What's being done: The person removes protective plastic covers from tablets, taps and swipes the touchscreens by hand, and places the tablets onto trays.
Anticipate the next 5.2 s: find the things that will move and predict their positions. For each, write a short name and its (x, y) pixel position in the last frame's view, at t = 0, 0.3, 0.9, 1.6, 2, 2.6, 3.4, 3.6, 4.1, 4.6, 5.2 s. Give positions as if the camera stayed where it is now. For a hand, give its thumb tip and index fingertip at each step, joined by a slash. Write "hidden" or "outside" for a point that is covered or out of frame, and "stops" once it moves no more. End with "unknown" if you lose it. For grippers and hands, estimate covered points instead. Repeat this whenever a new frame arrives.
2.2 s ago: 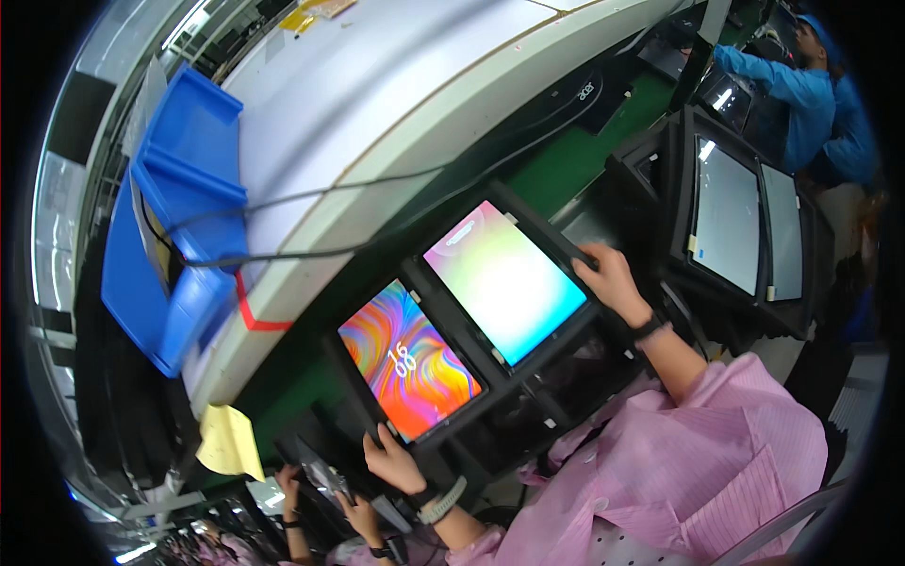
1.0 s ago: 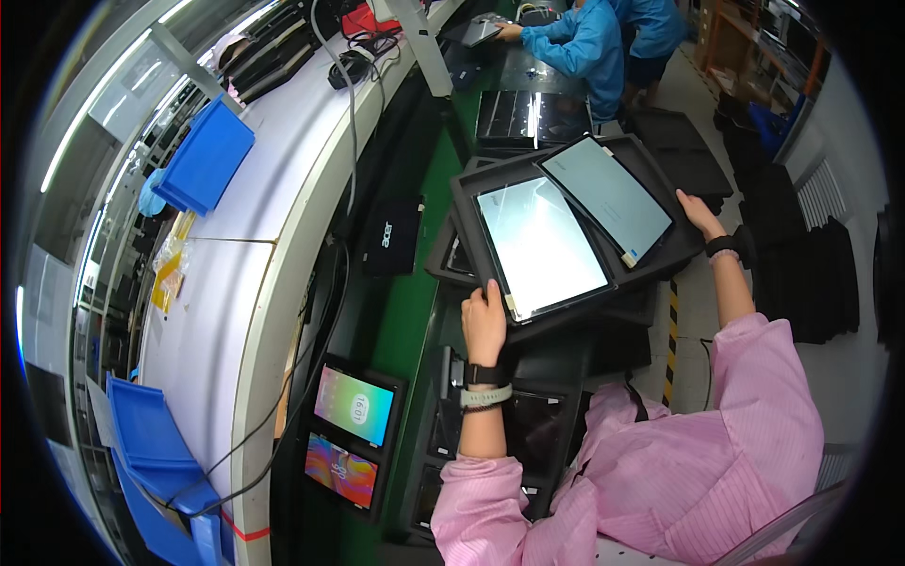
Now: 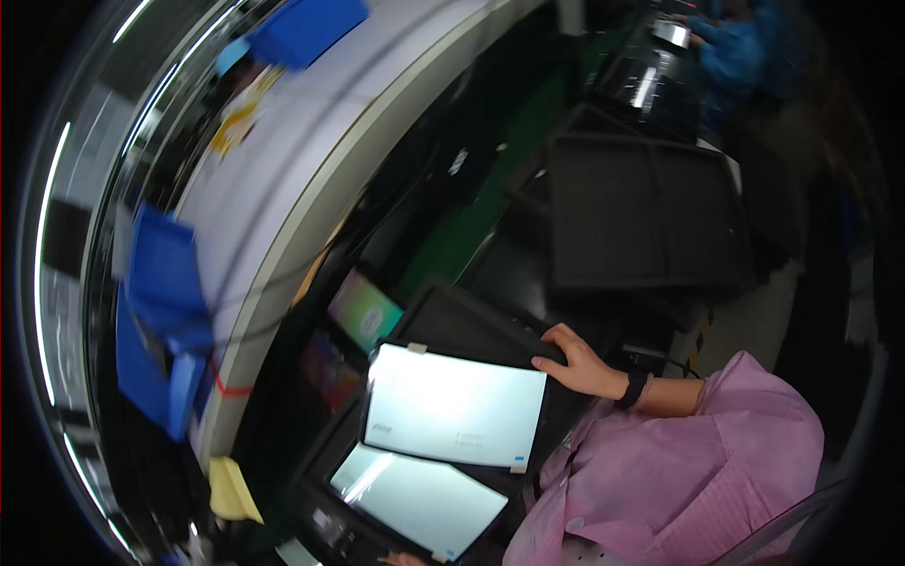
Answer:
black foam two-slot tray: (438, 441) (477, 422) (475, 416) (483, 411) stops
gray tablet with clear plastic cover: (419, 498) (460, 456) (468, 447) (470, 440) (470, 440) (470, 440) (470, 440) (470, 440) (461, 449) (446, 456) (451, 432)
gray tablet with clear plastic cover: (454, 408) (488, 383) (499, 379) (515, 371) stops
tablet with Acer boot screen: (460, 163) (460, 163) (460, 163) (460, 163) (460, 163) (407, 222) (672, 241) (648, 213) (574, 278) stops
left hand: (425, 528)/(412, 520) (458, 499)/(469, 495) (479, 473)/(464, 481) (477, 472)/(474, 480) (489, 466)/(485, 469) (476, 483)/(482, 481) (462, 482)/(468, 481) (461, 483)/(468, 483) (467, 478)/(457, 485) (477, 498)/(452, 487) (391, 503)/(408, 482)
right hand: (539, 360)/(546, 341) (549, 335)/(557, 319) (499, 328)/(503, 328) (480, 281)/(473, 261) (481, 220)/(478, 212) (420, 225)/(414, 231) (683, 316)/(661, 286) (669, 258)/(659, 246) (623, 256)/(626, 249) (452, 403)/(468, 409) (483, 366)/(494, 359)

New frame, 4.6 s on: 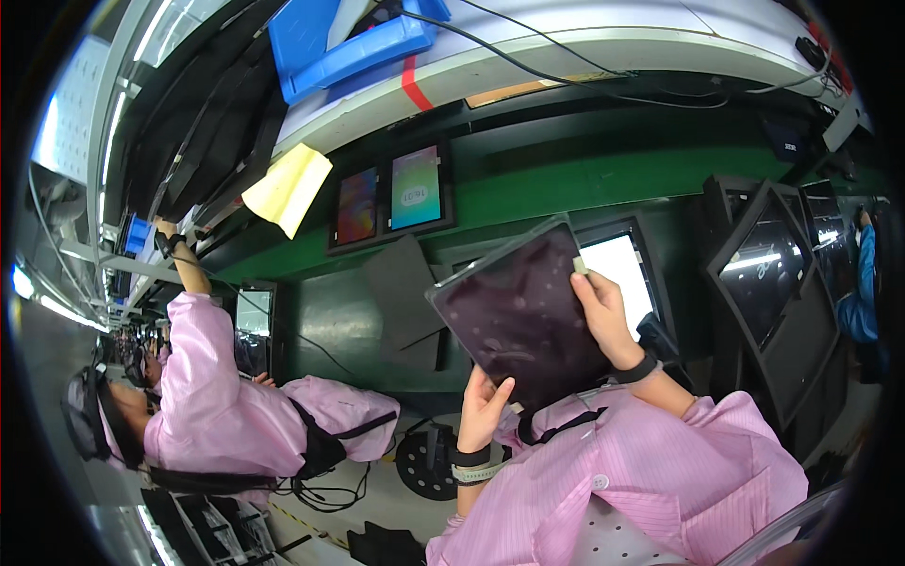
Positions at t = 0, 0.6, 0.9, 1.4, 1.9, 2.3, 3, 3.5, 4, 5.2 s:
gray tablet with clear plastic cover: (526, 317) (581, 295) (647, 256) (732, 281) (620, 251) (585, 269) (569, 290) (554, 281) (510, 283) (486, 287)
left hand: (508, 377)/(495, 350) (468, 313)/(498, 307) (547, 247)/(575, 260) (569, 268)/(597, 279) (562, 338)/(534, 270) (539, 316)/(528, 289) (520, 328)/(502, 296) (519, 326)/(511, 324) (463, 315)/(467, 296) (543, 294)/(549, 295)
right hand: (573, 279)/(575, 296) (649, 268)/(651, 273) (669, 205)/(647, 223) (697, 222)/(665, 232) (698, 228)/(688, 237) (655, 269)/(666, 210) (661, 252)/(634, 207) (621, 203)/(615, 209) (622, 268)/(588, 245) (643, 239)/(631, 265)

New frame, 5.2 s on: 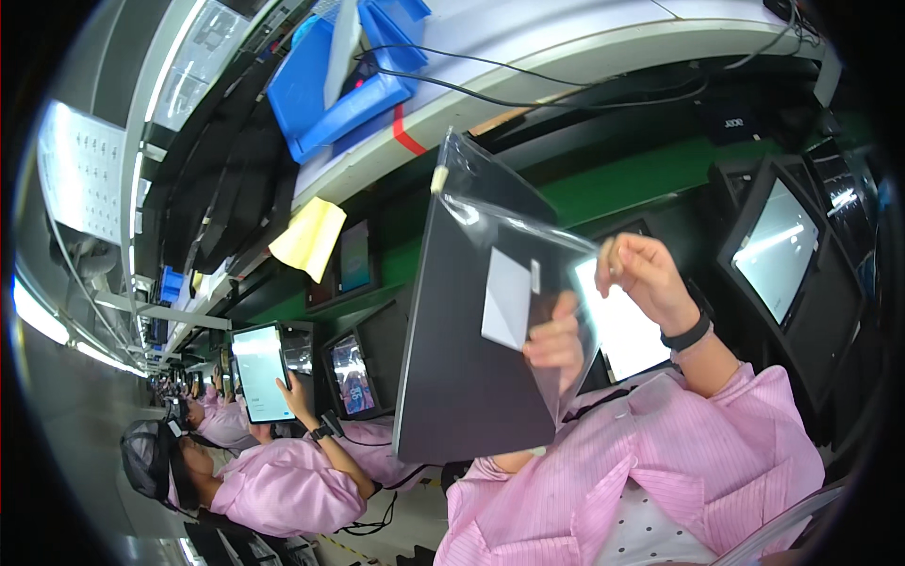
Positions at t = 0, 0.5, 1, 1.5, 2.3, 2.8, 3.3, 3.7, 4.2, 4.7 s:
gray tablet with clear plastic cover: (488, 311) (572, 232) (527, 251) (587, 291) (535, 308) (568, 332) (539, 349) (497, 348) (521, 285) (531, 277)
left hand: (542, 311)/(547, 312) (525, 275)/(560, 255) (495, 284)/(511, 263) (526, 309)/(552, 285) (494, 310)/(518, 287) (527, 335)/(547, 318) (497, 358)/(522, 337) (462, 363)/(486, 343) (442, 384)/(472, 310) (470, 367)/(492, 319)
right hand: (629, 245)/(622, 273) (675, 205)/(643, 239) (639, 308)/(644, 325) (652, 239)/(626, 221) (586, 359)/(563, 279) (533, 304)/(510, 274) (534, 293)/(528, 250) (534, 301)/(530, 303) (518, 294)/(513, 304) (525, 282)/(519, 292)

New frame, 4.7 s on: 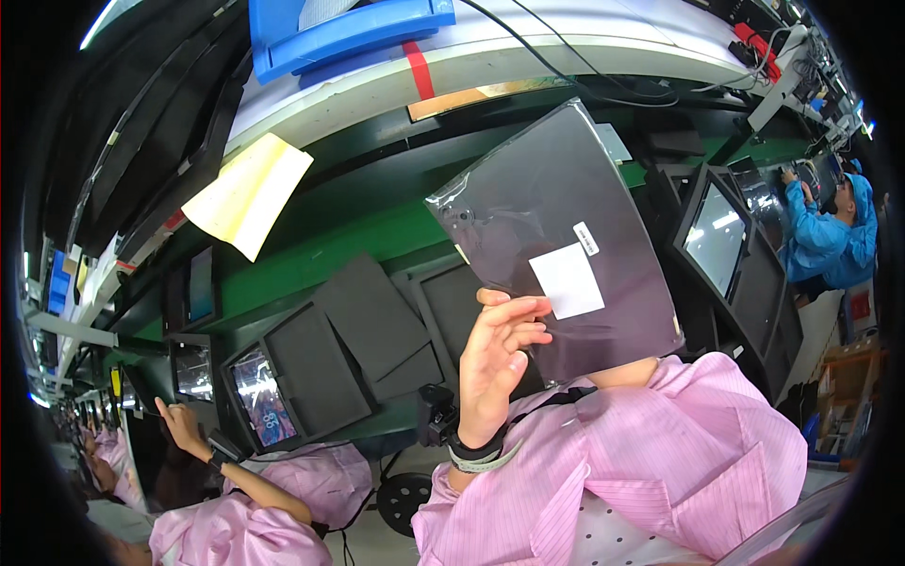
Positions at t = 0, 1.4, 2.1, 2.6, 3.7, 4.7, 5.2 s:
gray tablet with clear plastic cover: (559, 248) (497, 318) stops
left hand: (521, 353)/(525, 295) (430, 371)/(422, 355) (477, 390)/(477, 373) (491, 409)/(486, 381) (563, 338)/(545, 329) (568, 331)/(569, 318) (510, 302)/(524, 308)
right hand: (519, 262)/(511, 273) (520, 301)/(509, 278) (534, 333)/(520, 322) (469, 328)/(454, 303) (624, 306)/(633, 285) (635, 258)/(632, 274) (629, 246)/(618, 253)

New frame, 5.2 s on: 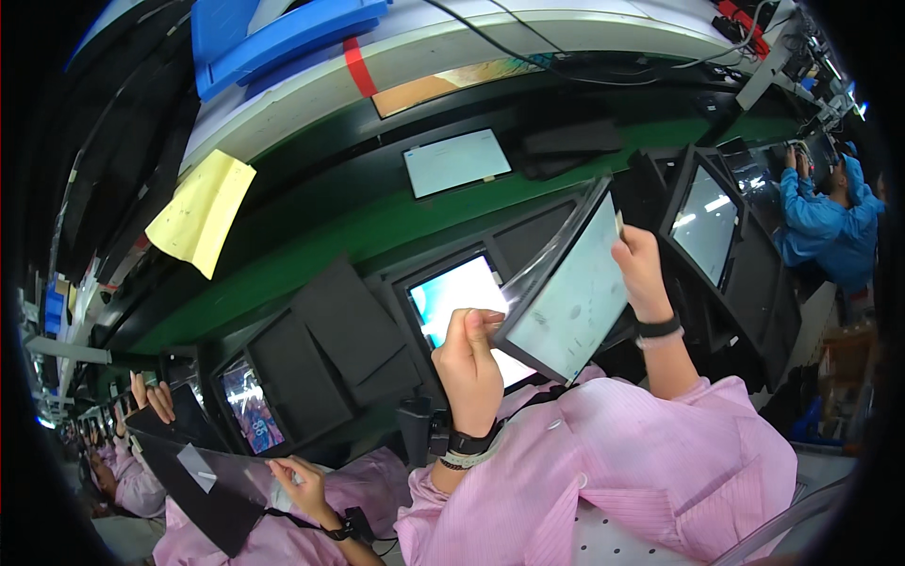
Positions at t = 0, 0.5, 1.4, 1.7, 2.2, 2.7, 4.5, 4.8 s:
gray tablet with clear plastic cover: (568, 290) (690, 261) (564, 283) (516, 303) (543, 313) (529, 314) (386, 360) (389, 358)
left hand: (474, 311)/(492, 315) (517, 321)/(544, 326) (502, 388)/(464, 351) (515, 358)/(505, 342) (507, 374)/(501, 350) (500, 376)/(488, 354) (355, 376)/(370, 349) (358, 375)/(374, 352)
right hand: (610, 240)/(600, 247) (665, 190)/(629, 205) (608, 246)/(585, 235) (580, 263)/(565, 245) (612, 248)/(580, 198) (616, 231)/(586, 217) (506, 358)/(501, 334) (506, 353)/(499, 336)

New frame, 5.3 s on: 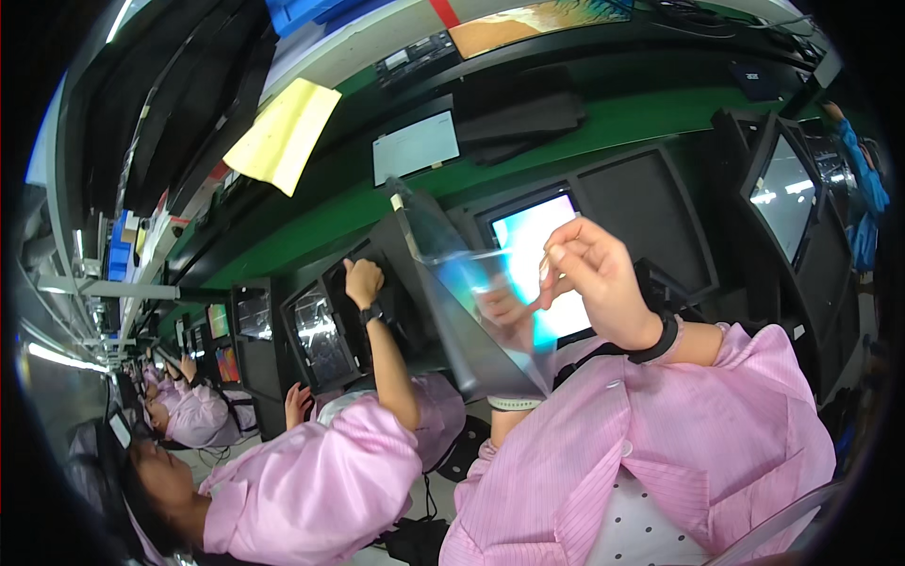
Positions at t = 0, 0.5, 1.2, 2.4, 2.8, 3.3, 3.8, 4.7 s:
gray tablet with clear plastic cover: (467, 300) (451, 299) (500, 250) (644, 234) stops
left hand: (471, 297)/(487, 282) (490, 276)/(493, 260) (477, 277)/(491, 259) (607, 243)/(595, 221) (515, 286)/(522, 267) (495, 292)/(502, 275) (483, 305)/(491, 289) (500, 304)/(508, 290)
right hand: (559, 250)/(553, 252) (590, 208)/(580, 211) (625, 363)/(621, 377) (666, 194)/(662, 174) (690, 287)/(680, 221) (620, 220)/(607, 187) (635, 212)/(617, 198) (664, 320)/(661, 291)

